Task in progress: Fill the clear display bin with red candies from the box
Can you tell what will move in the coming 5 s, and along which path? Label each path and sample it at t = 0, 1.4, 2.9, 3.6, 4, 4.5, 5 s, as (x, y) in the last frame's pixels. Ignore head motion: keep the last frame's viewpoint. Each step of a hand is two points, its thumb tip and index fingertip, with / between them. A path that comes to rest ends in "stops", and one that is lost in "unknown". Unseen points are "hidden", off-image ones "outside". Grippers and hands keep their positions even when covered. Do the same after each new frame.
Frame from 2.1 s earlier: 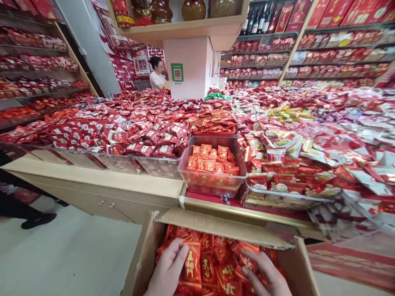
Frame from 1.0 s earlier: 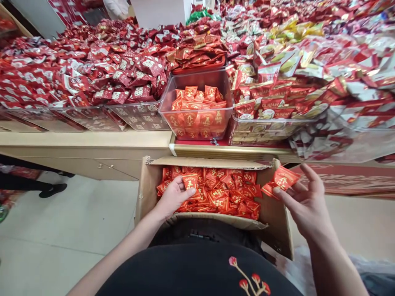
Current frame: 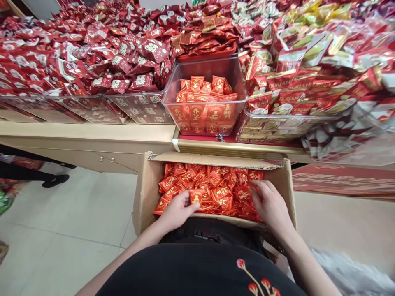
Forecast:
red candy packet with gold lettering: (196, 197) (195, 187) (209, 44) hidden hidden hidden hidden
left hand: (199, 205)/(200, 198) (197, 196)/(194, 186) (146, 154)/(147, 144) (149, 156)/(152, 148) stops
right hand: (251, 190)/(247, 184) (198, 191)/(197, 190) (208, 48)/(205, 37) (222, 79)/(220, 88) (213, 76)/(213, 82) (217, 80)/(213, 87) unknown

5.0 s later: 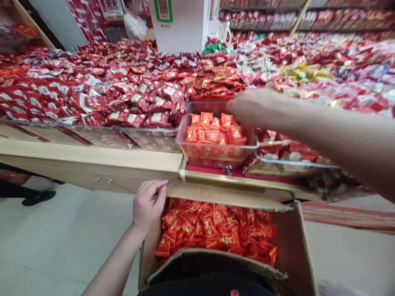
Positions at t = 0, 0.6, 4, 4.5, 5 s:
left hand: (163, 190)/(167, 184) (210, 236)/(219, 233) (216, 135)/(218, 126) (221, 128)/(223, 119) (217, 232)/(225, 220)

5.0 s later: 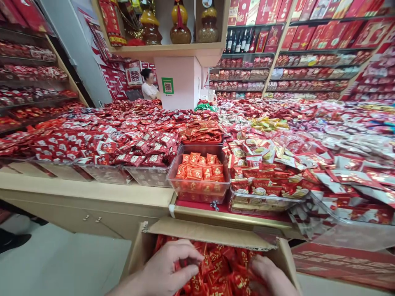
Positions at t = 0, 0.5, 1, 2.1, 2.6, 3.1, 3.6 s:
red candy packet with gold lettering: hidden (212, 241) (210, 260) (179, 237) (181, 164) (183, 159) (183, 158)
red candy packet with gold lettering: hidden (199, 236) (197, 253) (170, 248) (177, 250) hidden hidden
left hand: (198, 269)/(206, 257) (212, 245)/(209, 233) (203, 250)/(212, 252) (176, 258)/(189, 247) (172, 245)/(180, 235) unknown

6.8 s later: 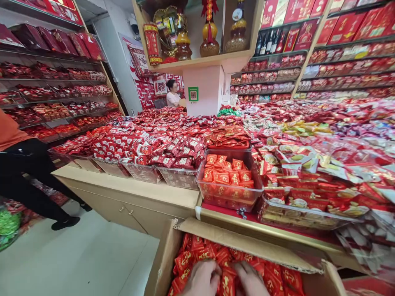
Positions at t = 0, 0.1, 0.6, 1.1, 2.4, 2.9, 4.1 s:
red candy packet with gold lettering: (226, 284) (223, 290) (231, 253) (229, 245) (230, 251) (235, 258) (230, 238)
left hand: (215, 278)/(221, 276) (211, 266)/(215, 258) (225, 248)/(219, 233) (223, 226)/(219, 228) (223, 251)/(231, 266) (233, 254)/(228, 239) (228, 240)/(229, 242)
right hand: (243, 289)/(228, 267) (244, 283)/(233, 272) (242, 256)/(238, 255) (242, 251)/(239, 247) (237, 271)/(237, 264) (244, 257)/(246, 263) (235, 251)/(234, 249)

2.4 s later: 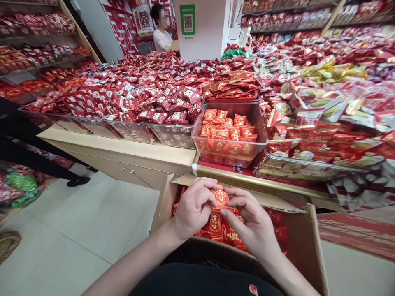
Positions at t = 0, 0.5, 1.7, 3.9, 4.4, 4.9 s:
red candy packet with gold lettering: (220, 198) (224, 203) (221, 187) (248, 111) stops
red candy packet with gold lettering: hidden hidden hidden hidden (263, 212) (239, 203)
left hand: (213, 198)/(220, 209) (223, 200)/(218, 188) (219, 189)/(220, 191) (250, 118)/(247, 109) (226, 216)/(228, 194) (236, 207)/(239, 194)
right hand: (225, 213)/(226, 207) (233, 202)/(234, 206) (225, 198)/(225, 196) (254, 227)/(244, 211) (265, 218)/(263, 205) (251, 196)/(250, 190)

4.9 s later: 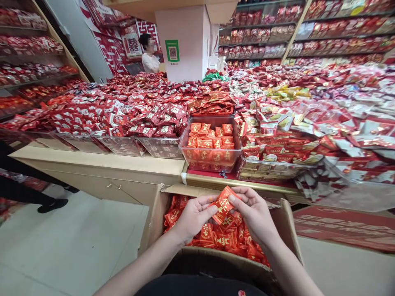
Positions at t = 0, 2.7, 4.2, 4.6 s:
red candy packet with gold lettering: (223, 204) (214, 132) (213, 127) (213, 127)
left hand: (220, 208)/(224, 196) (216, 135)/(216, 128) (206, 130)/(211, 123) (206, 220)/(214, 217)

